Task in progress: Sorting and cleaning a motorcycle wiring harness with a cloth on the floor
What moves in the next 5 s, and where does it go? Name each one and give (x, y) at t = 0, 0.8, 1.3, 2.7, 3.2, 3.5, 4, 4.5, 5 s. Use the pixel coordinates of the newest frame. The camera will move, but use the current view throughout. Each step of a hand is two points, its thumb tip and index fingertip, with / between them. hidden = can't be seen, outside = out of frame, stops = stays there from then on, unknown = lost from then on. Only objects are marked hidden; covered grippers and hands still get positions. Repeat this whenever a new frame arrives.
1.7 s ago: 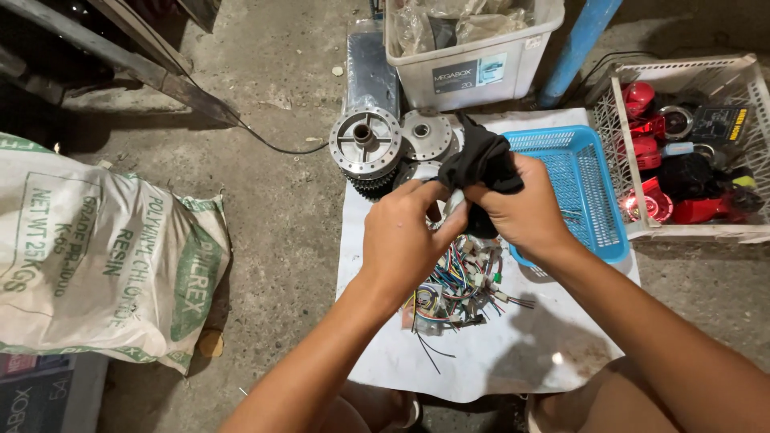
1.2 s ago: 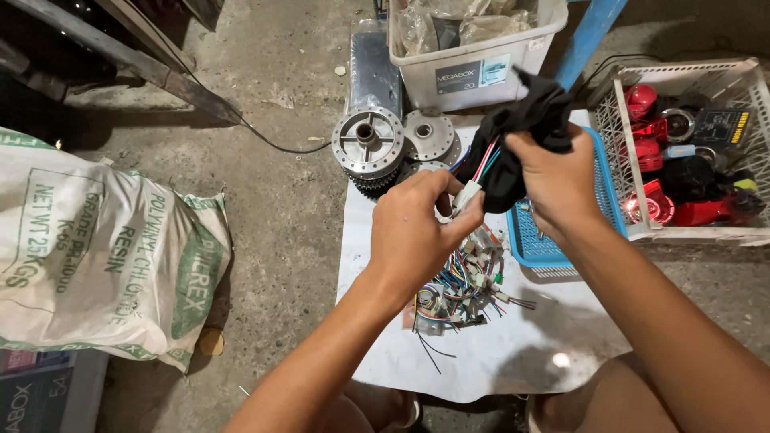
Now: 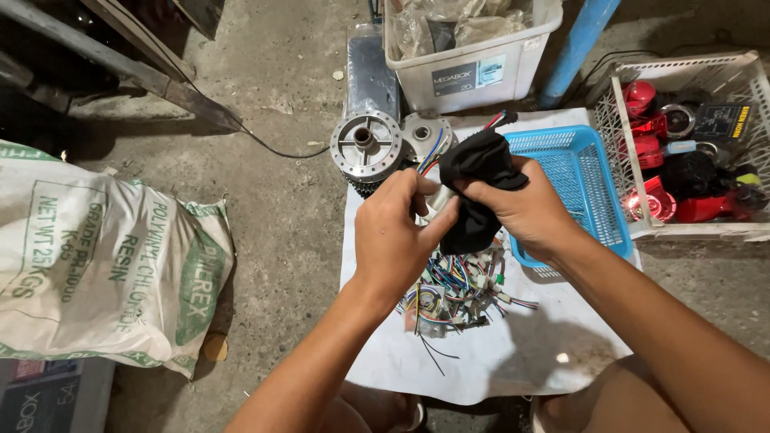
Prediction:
black cloth: (479, 180) (486, 162) (561, 113) (459, 180) (449, 194) (460, 184) (446, 189) (448, 186) (455, 192)
bunch of colored wires with white connectors: (439, 186) (447, 182) (464, 196) (393, 171) (391, 161) (390, 166) (390, 155) (377, 156) (384, 154)
left hand: (456, 202)/(431, 197) (462, 201)/(445, 195) (467, 221)/(450, 220) (418, 174)/(420, 162) (424, 191)/(429, 183) (416, 180)/(420, 169) (413, 174)/(417, 160) (368, 146)/(389, 149) (405, 157)/(417, 169)
right hand: (454, 186)/(469, 176) (470, 172)/(482, 168) (582, 100)/(586, 83) (463, 193)/(459, 180) (438, 216)/(445, 210) (456, 201)/(457, 195) (433, 215)/(440, 207) (446, 210)/(442, 208) (457, 215)/(448, 209)

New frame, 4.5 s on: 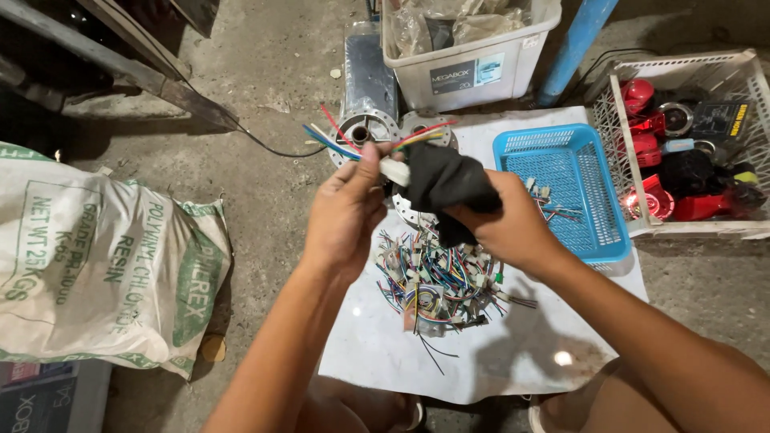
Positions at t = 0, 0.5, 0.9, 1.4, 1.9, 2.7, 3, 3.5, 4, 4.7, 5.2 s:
black cloth: (450, 186) (457, 193) (456, 190) (458, 192) (450, 183) (463, 180) (484, 174) (471, 203) (493, 161) (494, 169) (459, 188)
bunch of colored wires with white connectors: (379, 156) (386, 155) (384, 153) (392, 153) (387, 154) (398, 147) (390, 141) (421, 157) (450, 175) (427, 149) (417, 155)
left hand: (370, 146)/(391, 149) (407, 157)/(419, 170) (403, 162)/(413, 176) (416, 174)/(421, 178) (408, 167)/(420, 179) (416, 170)/(417, 161) (397, 152)/(400, 147) (435, 176)/(441, 176) (443, 194)/(451, 205) (440, 172)/(438, 174) (444, 179)/(429, 193)
right hand: (448, 211)/(444, 208) (459, 216)/(449, 210) (457, 208)/(451, 211) (453, 204)/(460, 209) (444, 206)/(461, 214) (454, 194)/(458, 190) (481, 165)/(499, 169) (479, 140)/(475, 153) (495, 142)/(504, 135) (507, 120)/(504, 131) (432, 226)/(439, 201)

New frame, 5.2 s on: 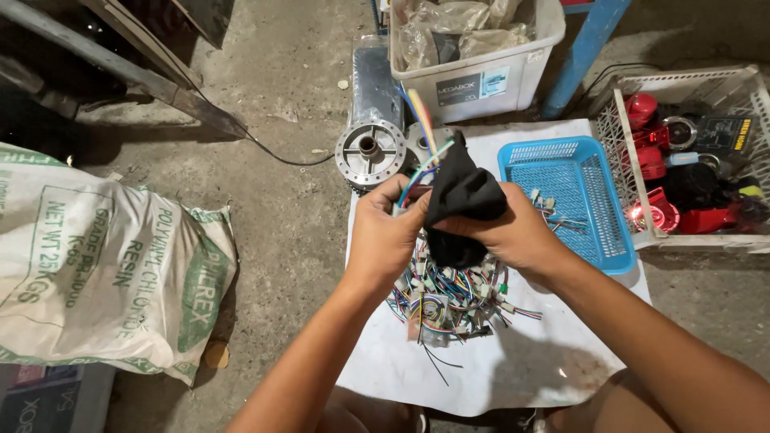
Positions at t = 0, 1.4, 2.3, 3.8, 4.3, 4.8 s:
black cloth: (461, 198) (475, 184) (445, 215) (463, 206) (456, 222) (472, 196)
bunch of colored wires with white connectors: (421, 166) (379, 162) (403, 154) (403, 158) (445, 170) (436, 180)
left hand: (446, 189)/(432, 202) (415, 172)/(409, 169) (424, 174)/(417, 174) (421, 178)/(423, 190) (432, 184)/(422, 201) (443, 192)/(450, 193)
right hand: (435, 234)/(442, 210) (450, 188)/(464, 176) (436, 227)/(444, 224) (461, 210)/(461, 209) (437, 234)/(438, 213) (463, 190)/(466, 194)

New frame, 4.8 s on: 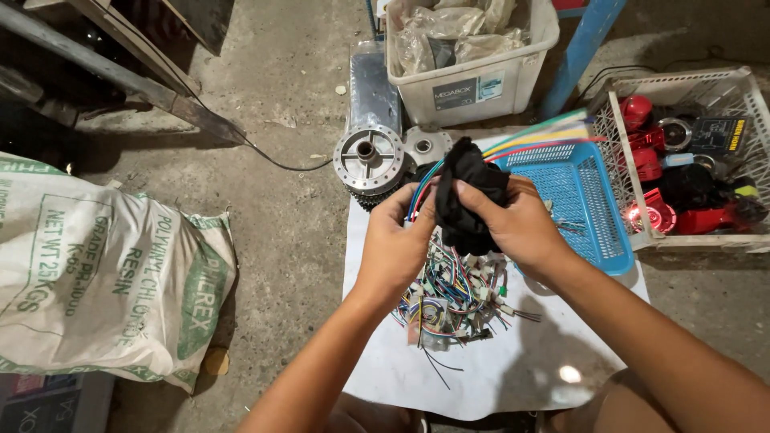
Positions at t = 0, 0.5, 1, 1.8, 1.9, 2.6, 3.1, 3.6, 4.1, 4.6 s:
black cloth: (469, 196) (473, 196) (477, 192) (543, 145) (547, 141) (464, 224) (471, 214) (544, 144) (489, 181) (493, 175)
bunch of colored wires with white connectors: (433, 180) (437, 180) (436, 183) (458, 173) (458, 171) (449, 172) (460, 168) (480, 174) (441, 153) (466, 173)
left hand: (440, 192)/(447, 193) (451, 196)/(444, 189) (451, 198)/(444, 199) (453, 201)/(446, 206) (451, 199)/(444, 206) (447, 191)/(435, 201) (447, 198)/(439, 204) (469, 204)/(459, 209) (437, 176)/(430, 195) (457, 189)/(450, 207)
right hand: (460, 190)/(463, 194) (457, 185)/(464, 182) (463, 176)/(468, 180) (566, 113)/(562, 110) (573, 110)/(564, 107) (457, 180)/(463, 193) (467, 182)/(470, 187) (570, 108)/(563, 111) (503, 160)/(505, 161) (495, 140)/(503, 147)

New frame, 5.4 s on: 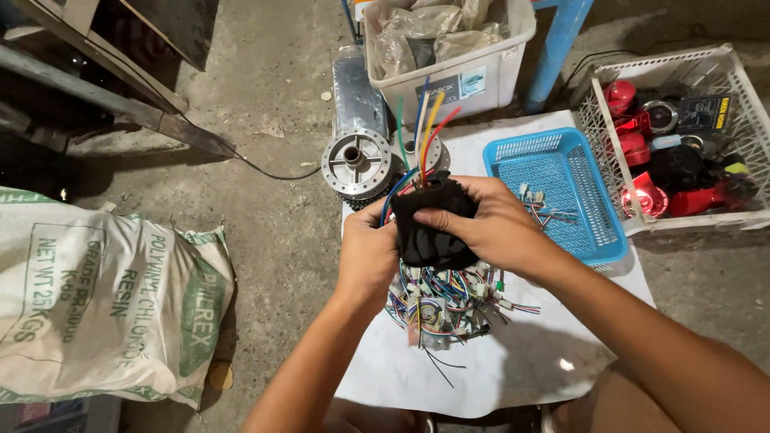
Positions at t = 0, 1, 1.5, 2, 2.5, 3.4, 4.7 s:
black cloth: (434, 225) (432, 214) (429, 222) (476, 197) (469, 213) (573, 205) (544, 221)
bunch of colored wires with white connectors: (419, 162) (414, 151) (391, 156) (387, 159) (448, 156) (550, 159) (521, 200)
left hand: (420, 199)/(419, 206) (404, 195)/(418, 168) (407, 189)/(408, 170) (399, 188)/(403, 173) (456, 192)/(454, 177) (565, 183)/(565, 169) (524, 203)/(525, 203)
right hand: (416, 221)/(419, 209) (415, 233)/(427, 214) (416, 231)/(426, 235) (462, 206)/(478, 204) (461, 231)/(475, 209) (571, 218)/(577, 200) (543, 223)/(537, 209)

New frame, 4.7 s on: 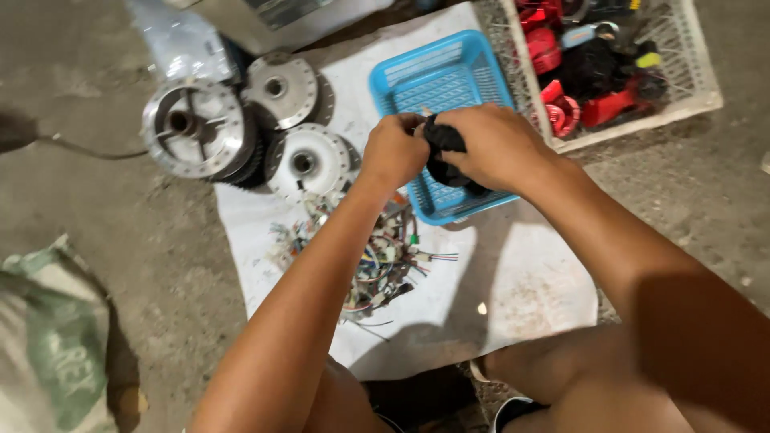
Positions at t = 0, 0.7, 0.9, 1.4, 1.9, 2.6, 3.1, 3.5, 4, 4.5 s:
black cloth: (448, 150) (311, 218) (301, 210) (353, 233) (359, 247) (295, 161) (317, 171) (298, 183) (324, 182) (361, 163)
bunch of colored wires with white connectors: (426, 117) (422, 143) (422, 143) (422, 143) (422, 143) hidden hidden hidden hidden hidden
thin wire lead with black connector: hidden hidden hidden (308, 201) (314, 208) (238, 178) (289, 227) (278, 231) (272, 261) (227, 233)
left hand: (423, 128)/(427, 126) (281, 195)/(290, 188) (285, 204)/(295, 194) (317, 221)/(313, 218) (331, 231)/(332, 229) (229, 198)/(248, 192) (295, 238)/(308, 244) (268, 239)/(281, 235) (266, 267)/(283, 262) (209, 282)/(243, 282)
right hand: (446, 154)/(438, 136) (302, 214)/(296, 199) (308, 214)/(301, 202) (343, 239)/(364, 213) (348, 248)/(358, 241) (246, 132)/(283, 108) (276, 132)/(312, 140) (275, 99)/(316, 157) (277, 133)/(315, 155) (365, 19)/(391, 76)

